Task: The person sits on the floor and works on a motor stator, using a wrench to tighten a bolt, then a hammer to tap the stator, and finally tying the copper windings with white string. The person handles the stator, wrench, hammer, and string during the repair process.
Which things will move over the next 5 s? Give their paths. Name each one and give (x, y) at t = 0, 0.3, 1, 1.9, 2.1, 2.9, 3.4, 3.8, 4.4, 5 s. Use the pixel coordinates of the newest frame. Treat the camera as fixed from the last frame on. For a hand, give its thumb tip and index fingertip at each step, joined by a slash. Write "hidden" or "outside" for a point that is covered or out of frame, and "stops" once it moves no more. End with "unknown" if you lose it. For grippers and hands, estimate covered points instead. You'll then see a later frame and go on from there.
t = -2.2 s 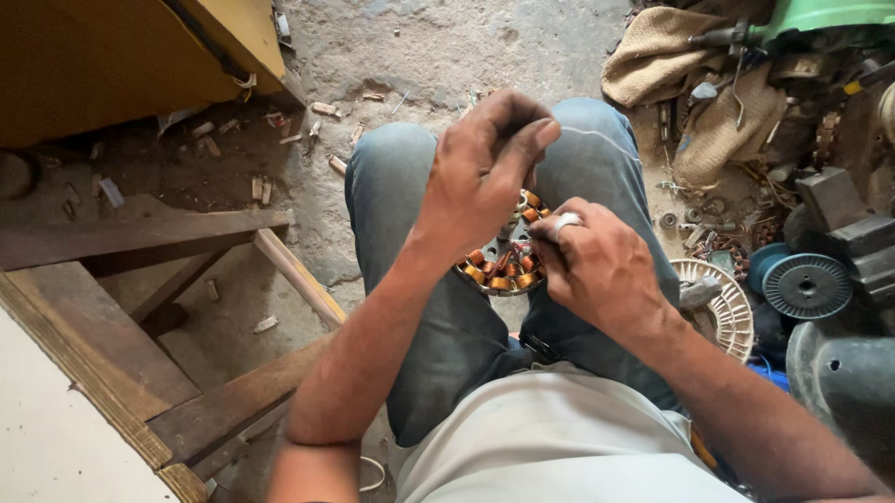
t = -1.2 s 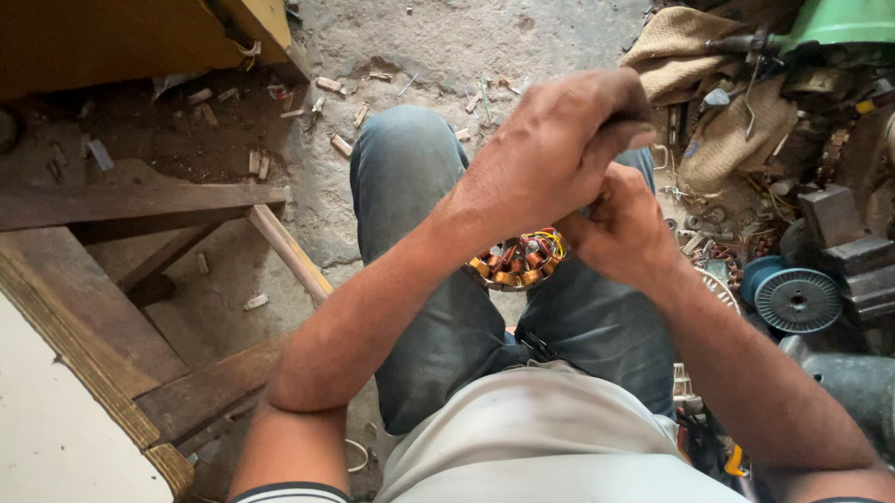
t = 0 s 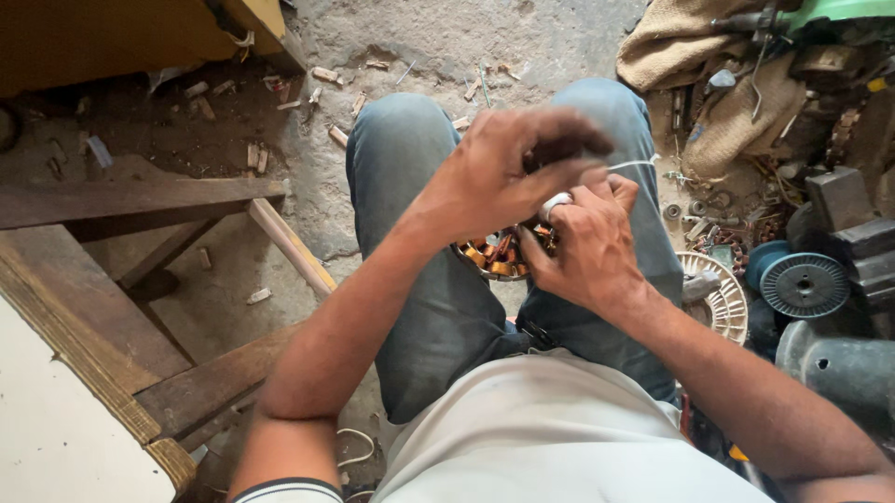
round motor stator with copper windings: (503, 240) (505, 241) (507, 240) (499, 245) (500, 244) (490, 229) (490, 230) (485, 230) (489, 224) (482, 215)
thin white wire piece: (618, 166) (612, 156) (599, 139) (617, 152) (610, 151) (623, 163) (633, 171) (620, 170) hidden hidden
left hand: (593, 166)/(600, 141) (582, 161)/(584, 141) (564, 142)/(568, 131) (593, 142)/(592, 130) (580, 143)/(582, 131) (519, 277)/(483, 238) (525, 291)/(486, 236) (524, 291)/(484, 238) (494, 216)/(493, 186) (517, 277)/(476, 235)
right hand: (524, 237)/(538, 222) (523, 237)/(538, 223) (527, 236)/(533, 221) (524, 238)/(532, 225) (532, 237)/(544, 228) (513, 204)/(510, 177) (519, 189)/(520, 182) (523, 195)/(512, 188) (510, 206)/(502, 189) (520, 204)/(518, 186)

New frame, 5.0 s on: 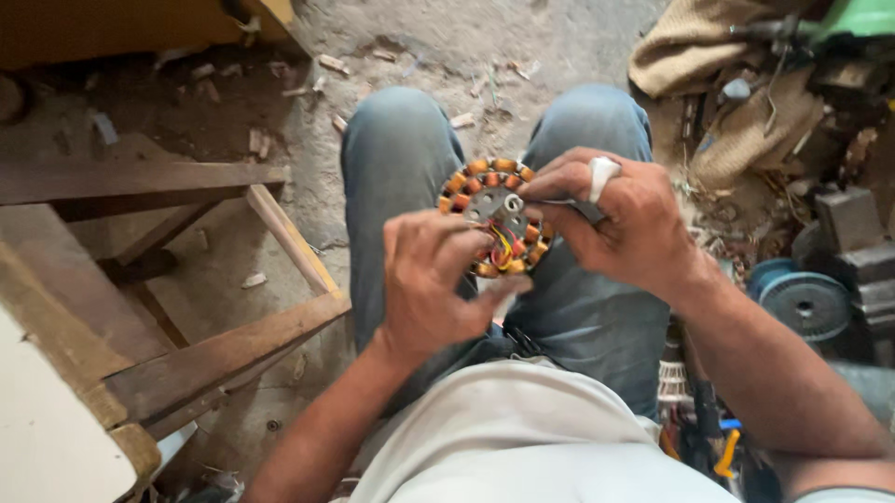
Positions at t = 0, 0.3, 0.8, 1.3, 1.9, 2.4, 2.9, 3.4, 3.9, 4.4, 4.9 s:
thin white wire piece: hidden hidden (676, 190) (639, 204) (631, 194) (635, 192) (627, 196) (628, 197) (627, 194) (645, 195) (655, 205)
left hand: (526, 282)/(488, 237) (507, 256)/(510, 232) (486, 252)/(479, 241) (459, 241)/(469, 234) (501, 261)/(488, 239) (490, 235)/(489, 226) (477, 232)/(474, 226) (476, 240)/(482, 230) (484, 253)/(479, 234) (490, 239)/(482, 225) (487, 246)/(499, 215)
right hand: (535, 208)/(535, 190) (534, 207)/(532, 190) (546, 228)/(551, 204) (524, 248)/(507, 238) (512, 236)/(503, 213) (511, 232)/(524, 203) (500, 238)/(505, 218) (500, 231)/(496, 217) (498, 226)/(500, 199) (519, 220)/(533, 194) (519, 205)/(513, 192)

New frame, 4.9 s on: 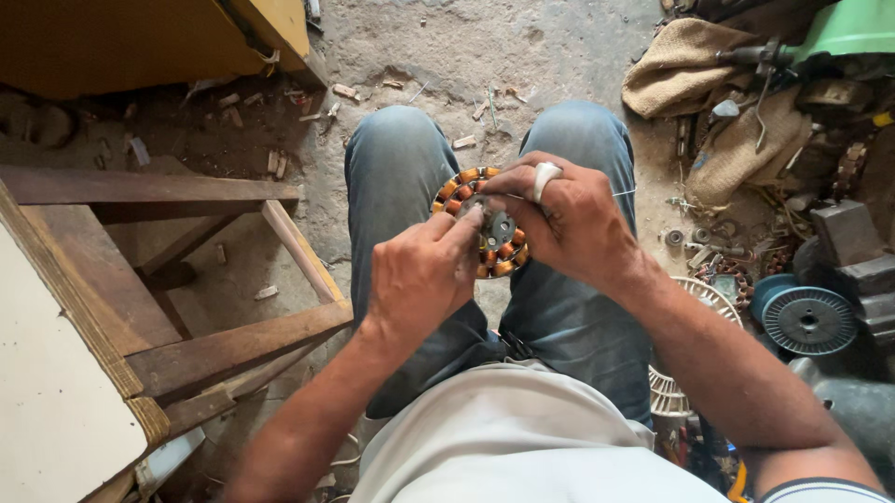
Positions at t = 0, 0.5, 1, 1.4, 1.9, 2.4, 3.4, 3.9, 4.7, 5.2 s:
thin white wire piece: (621, 193) (617, 191) (616, 192) (616, 192) (612, 197) (538, 200) (551, 190) (555, 183) (559, 163) (549, 183)
left hand: (470, 242)/(481, 212) (464, 230)/(474, 198) (465, 217)/(465, 208) (473, 223)/(472, 211) (464, 217)/(464, 199) (448, 229)/(452, 205) (458, 217)/(455, 204) (467, 222)/(461, 208) (467, 238)/(459, 221) (469, 234)/(466, 222)
right hand: (497, 198)/(490, 186) (494, 199)/(492, 185) (502, 201)/(491, 187) (501, 197)/(492, 185) (505, 193)/(500, 189) (516, 182)/(509, 177) (523, 169)/(521, 169) (518, 159)/(522, 159) (539, 153)/(535, 152) (520, 164)/(518, 168)

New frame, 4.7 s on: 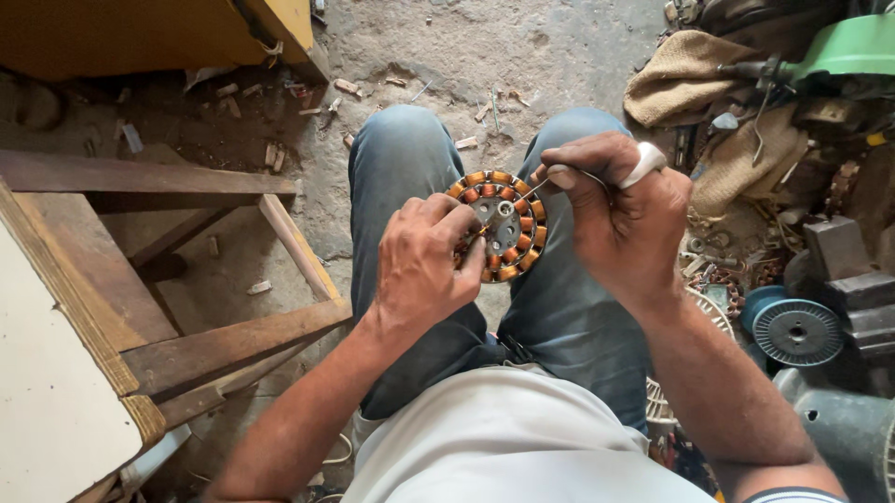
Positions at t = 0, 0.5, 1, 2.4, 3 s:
thin white wire piece: (576, 170) (566, 191) (581, 182) (679, 130) (679, 130)
left hand: (478, 243)/(471, 225) (479, 238)/(477, 227) (487, 245)/(479, 235) (489, 231)/(486, 211) (519, 236)/(509, 210)
right hand: (560, 161)/(556, 159) (540, 171)/(539, 175) (558, 162)/(550, 162) (624, 184)/(630, 154) (688, 195)/(701, 180)

